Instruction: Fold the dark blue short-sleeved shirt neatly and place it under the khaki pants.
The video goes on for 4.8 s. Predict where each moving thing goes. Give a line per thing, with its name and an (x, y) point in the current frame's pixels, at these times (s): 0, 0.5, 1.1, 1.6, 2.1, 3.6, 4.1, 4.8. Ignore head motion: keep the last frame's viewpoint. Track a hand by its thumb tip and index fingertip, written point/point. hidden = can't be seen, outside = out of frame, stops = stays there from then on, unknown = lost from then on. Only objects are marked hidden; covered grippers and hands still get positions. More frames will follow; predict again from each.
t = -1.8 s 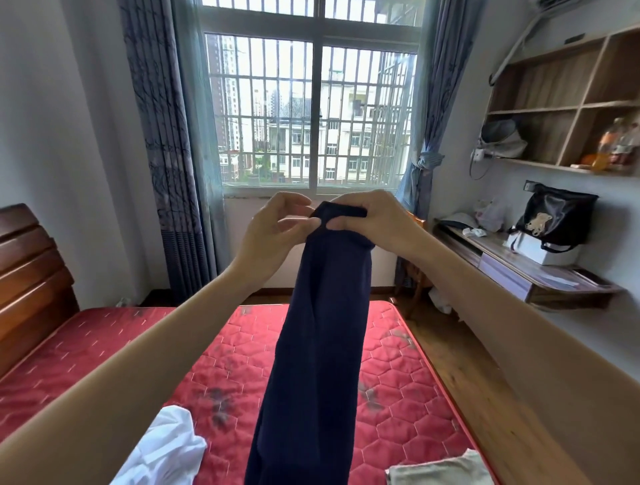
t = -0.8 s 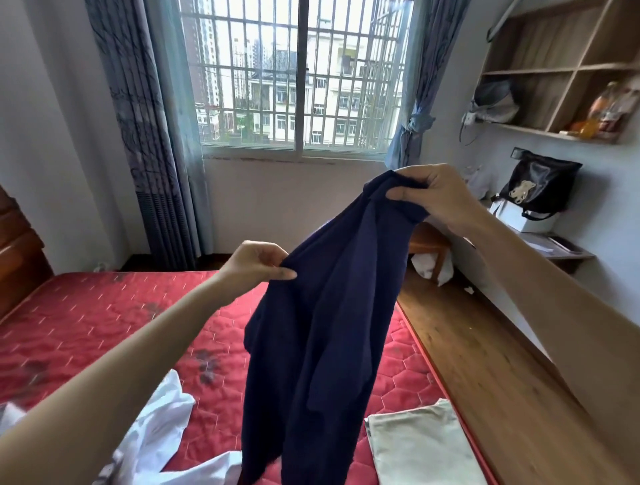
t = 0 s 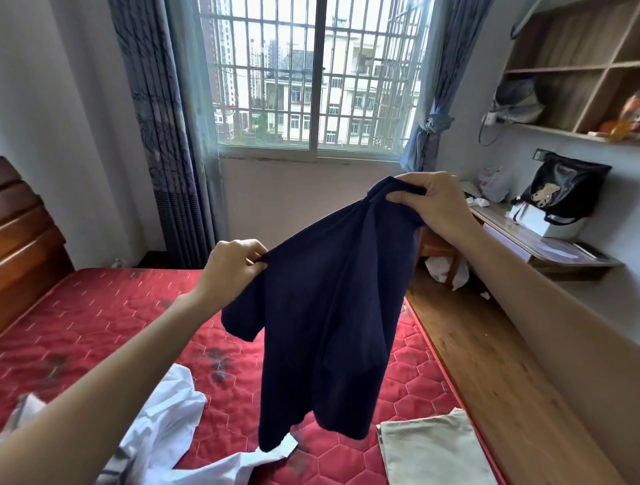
dark blue short-sleeved shirt: (328, 305) (348, 312) (370, 314) (349, 316) (332, 317) (356, 359) outside outside
left hand: (264, 267)/(270, 261) (312, 318)/(317, 311) (357, 279)/(359, 283) (285, 262)/(295, 260) (342, 305)/(311, 291) (277, 334)/(293, 323) outside/(348, 476) outside
right hand: (387, 193)/(385, 179) (398, 192)/(397, 181) (405, 200)/(403, 184) (387, 208)/(387, 199) (339, 205)/(337, 198) (410, 243)/(406, 230) (538, 323)/(519, 297) (337, 418)/(343, 416)

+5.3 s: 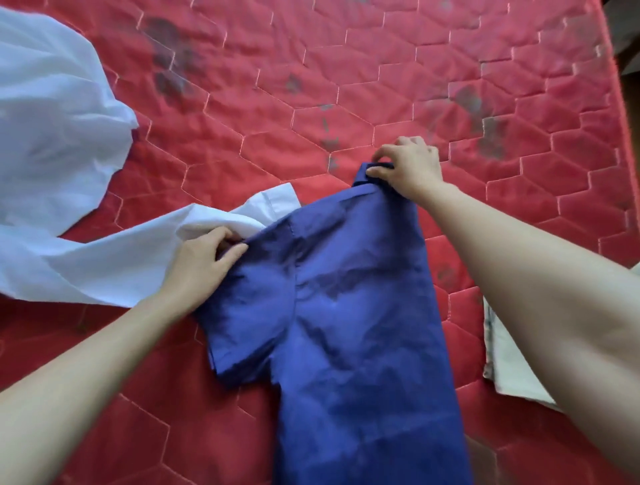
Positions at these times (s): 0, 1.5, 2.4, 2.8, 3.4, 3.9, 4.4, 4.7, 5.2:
dark blue short-sleeved shirt: (355, 360) (365, 437) outside outside outside outside outside (367, 454) (367, 454)
left hand: (245, 248)/(239, 244) outside outside outside outside outside outside outside/(348, 479) outside/(280, 456)
right hand: (371, 165)/(376, 157) outside outside outside outside outside outside outside/(383, 466) (391, 479)/(393, 432)

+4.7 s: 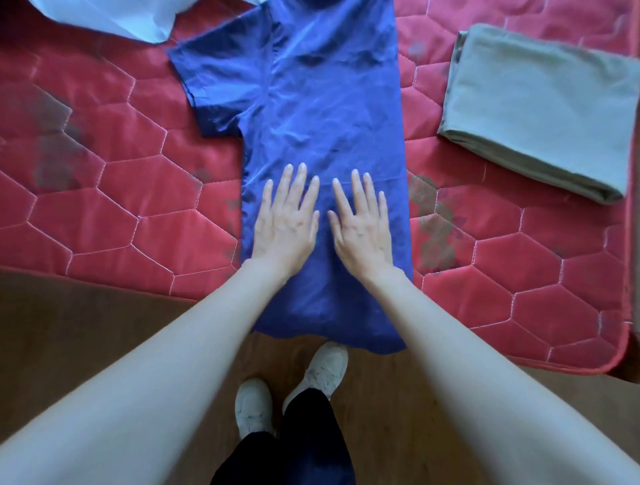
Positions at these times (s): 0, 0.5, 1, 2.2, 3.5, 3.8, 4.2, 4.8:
dark blue short-sleeved shirt: (325, 160) (325, 160) (324, 155) (338, 178) (336, 178) (344, 124) (341, 93) (341, 93)
left hand: (313, 215)/(307, 187) (268, 187)/(253, 161) (201, 63)/(187, 32) (274, 49)/(271, 38) (272, 33)/(271, 0) outside outside (260, 127)/(260, 100)
right hand: (333, 214)/(338, 187) (343, 192)/(350, 166) (212, 147)/(216, 92) (285, 106)/(306, 94) (369, 15)/outside outside outside (327, 130)/(341, 109)

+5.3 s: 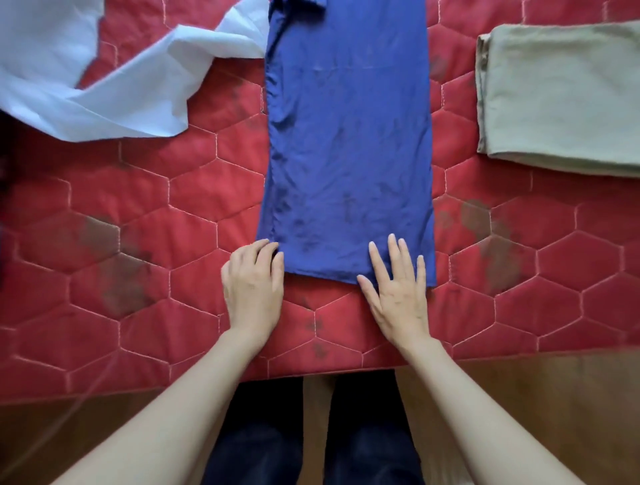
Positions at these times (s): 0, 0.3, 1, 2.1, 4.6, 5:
left hand: (279, 253)/(275, 245) (293, 238)/(278, 240) (278, 236)/(269, 236) (293, 269)/(287, 282) unknown
right hand: (363, 274)/(375, 245) (379, 273)/(407, 236) (389, 282)/(407, 247) (428, 263)/(446, 239) unknown

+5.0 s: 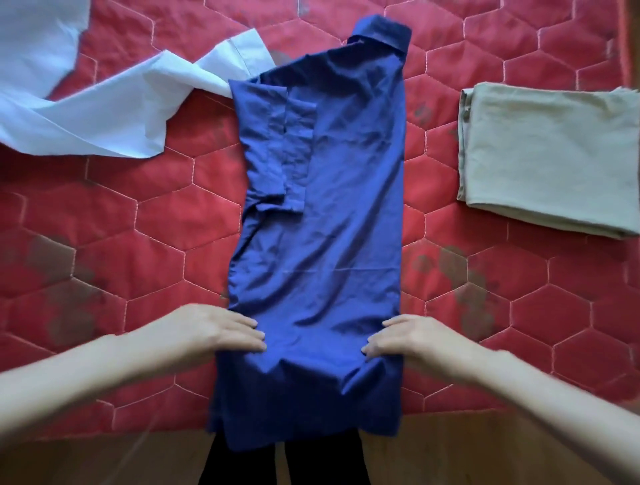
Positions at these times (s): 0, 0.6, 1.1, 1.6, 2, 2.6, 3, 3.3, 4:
dark blue short-sleeved shirt: hidden (319, 142) (313, 251) (313, 262) (314, 263) (312, 255) (312, 245) (310, 245) (310, 236)

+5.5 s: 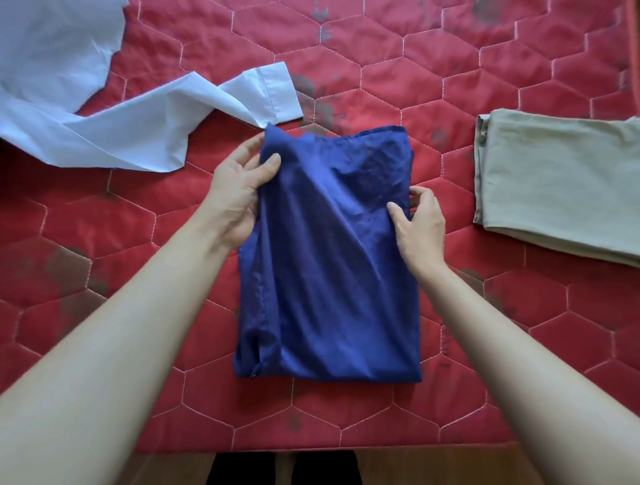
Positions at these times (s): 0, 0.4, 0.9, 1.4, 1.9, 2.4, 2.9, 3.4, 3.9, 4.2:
left hand: (279, 169)/(280, 149) (267, 176)/(254, 146) (285, 348)/(256, 320) (274, 336)/(276, 330) (258, 382)/(250, 373) (236, 397)/(228, 393) (240, 353)/(232, 350) (272, 282)/(253, 271) (259, 198)/(257, 203) (263, 172)/(259, 183)
right hand: (392, 202)/(407, 191) (393, 197)/(409, 184) (381, 288)/(408, 264) (398, 340)/(398, 333) (399, 343)/(399, 342) (403, 378)/(410, 370) (413, 360)/(415, 362) (417, 318)/(417, 322) (407, 227)/(411, 233) (403, 190)/(408, 205)

